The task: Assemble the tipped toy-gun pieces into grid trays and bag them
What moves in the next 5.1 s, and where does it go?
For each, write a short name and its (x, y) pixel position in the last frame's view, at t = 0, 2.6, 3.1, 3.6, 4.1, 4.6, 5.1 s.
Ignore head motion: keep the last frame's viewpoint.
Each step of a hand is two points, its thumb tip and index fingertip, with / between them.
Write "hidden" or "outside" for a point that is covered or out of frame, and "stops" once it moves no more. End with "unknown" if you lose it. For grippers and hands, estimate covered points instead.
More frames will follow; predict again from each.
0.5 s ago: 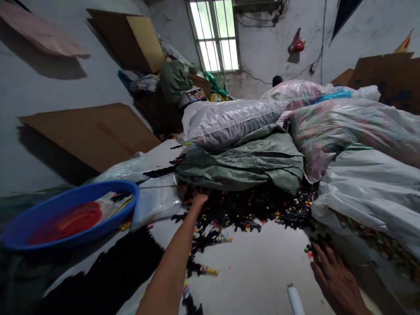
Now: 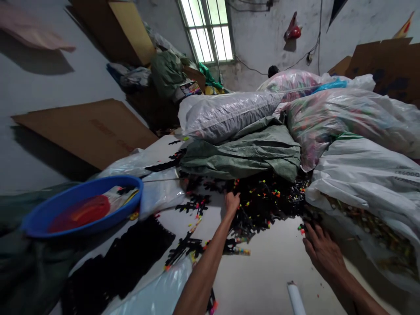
heap of black toy guns: (262, 201) (286, 231) stops
black toy gun: hidden hidden hidden (324, 286) (319, 266) outside outside
small colorful tube: hidden hidden hidden hidden (341, 264) (329, 311) outside
left hand: (238, 193)/(237, 191) (303, 308)/(309, 288) (308, 314)/(309, 289) (329, 299)/(321, 277) (323, 275)/(321, 265) outside/(323, 309) outside
right hand: (308, 239)/(306, 224) (326, 215)/(328, 206) (321, 212)/(321, 206) (383, 308)/(368, 291) (349, 285)/(342, 268) (338, 312)/(327, 306) outside

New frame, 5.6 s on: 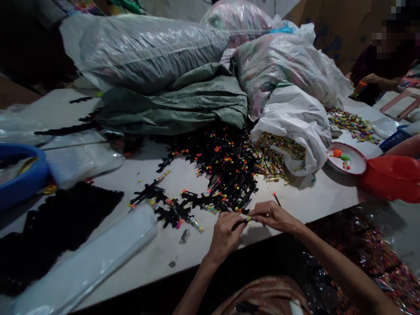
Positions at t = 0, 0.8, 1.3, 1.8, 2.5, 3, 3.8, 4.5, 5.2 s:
black toy gun: (239, 223) (236, 235) (223, 238) hidden hidden hidden hidden hidden hidden
small colorful tube: (249, 219) (242, 234) (232, 239) hidden hidden hidden hidden hidden hidden
black toy gun: hidden hidden hidden hidden (243, 203) (233, 204) (203, 202) hidden hidden
small colorful tube: hidden hidden hidden (272, 169) (256, 192) (250, 204) (219, 196) hidden hidden
black toy gun: hidden hidden hidden hidden hidden hidden (232, 205) (247, 202) (243, 220)
small colorful tube: hidden hidden hidden hidden hidden hidden (267, 181) (258, 197) (253, 212)
left hand: (245, 222)/(248, 221) (239, 240)/(240, 242) (221, 236)/(224, 238) unknown
right hand: (252, 217)/(247, 221) (243, 238)/(243, 234) (237, 239)/(235, 231) (275, 187)/(271, 177) (259, 194)/(256, 190) (255, 206)/(249, 202) (272, 195)/(264, 187) (263, 195)/(263, 194) (258, 210)/(253, 209)

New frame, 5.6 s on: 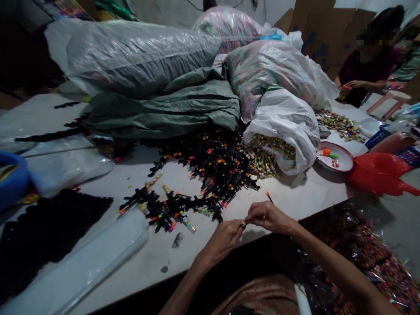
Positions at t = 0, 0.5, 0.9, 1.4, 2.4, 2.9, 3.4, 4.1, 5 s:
black toy gun: hidden (216, 212) (227, 207) (235, 219) (235, 236) hidden hidden hidden hidden
small colorful tube: hidden (263, 172) (251, 199) (242, 217) (241, 234) hidden hidden hidden hidden
black toy gun: hidden hidden hidden hidden hidden hidden (223, 200) (235, 218) (236, 233)
small colorful tube: hidden hidden hidden hidden hidden hidden (274, 167) (249, 202) (247, 220)
left hand: (245, 226)/(245, 235) (195, 213)/(202, 200) (227, 209)/(234, 205) (235, 225)/(239, 226) (235, 239)/(235, 248) (232, 198)/(232, 194) (226, 200)/(228, 198) (244, 209)/(247, 212) (244, 233)/(241, 238)
right hand: (249, 223)/(245, 225) (266, 180)/(262, 176) (251, 197)/(250, 198) (242, 221)/(239, 218) (241, 236)/(235, 239) (249, 209)/(245, 205) (275, 171)/(273, 168) (251, 203)/(245, 200) (248, 224)/(243, 228)

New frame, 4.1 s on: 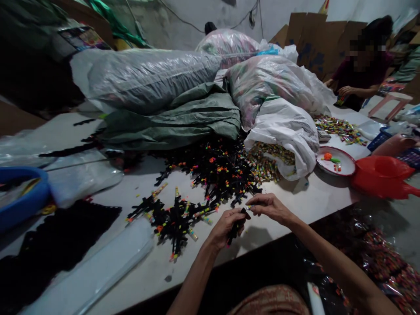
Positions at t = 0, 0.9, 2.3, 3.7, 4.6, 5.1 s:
black toy gun: (237, 225) (238, 240) hidden hidden hidden hidden
small colorful tube: (250, 208) (248, 226) hidden hidden hidden hidden
left hand: (246, 215)/(248, 218) (246, 240)/(244, 245) (194, 231)/(187, 214) (235, 214)/(237, 220) (236, 220)/(240, 223) (209, 220)/(209, 214)
right hand: (251, 210)/(247, 207) (250, 231)/(245, 235) (216, 211)/(213, 210) unknown

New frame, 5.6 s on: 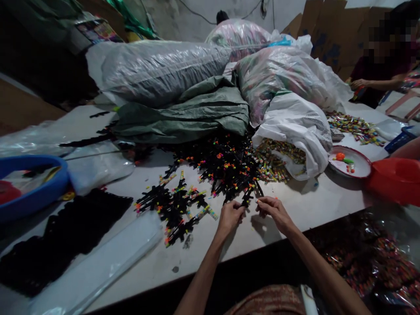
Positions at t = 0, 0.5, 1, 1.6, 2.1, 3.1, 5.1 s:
black toy gun: (241, 205) (239, 204) (233, 202) (228, 206) hidden hidden hidden
small colorful tube: (259, 202) (248, 209) (247, 212) (240, 213) hidden hidden hidden
right hand: (259, 204)/(256, 205) (251, 214)/(247, 211) (249, 217)/(245, 210) (243, 219)/(237, 213) (259, 188)/(257, 182) (257, 211)/(251, 209) (258, 177)/(256, 176)

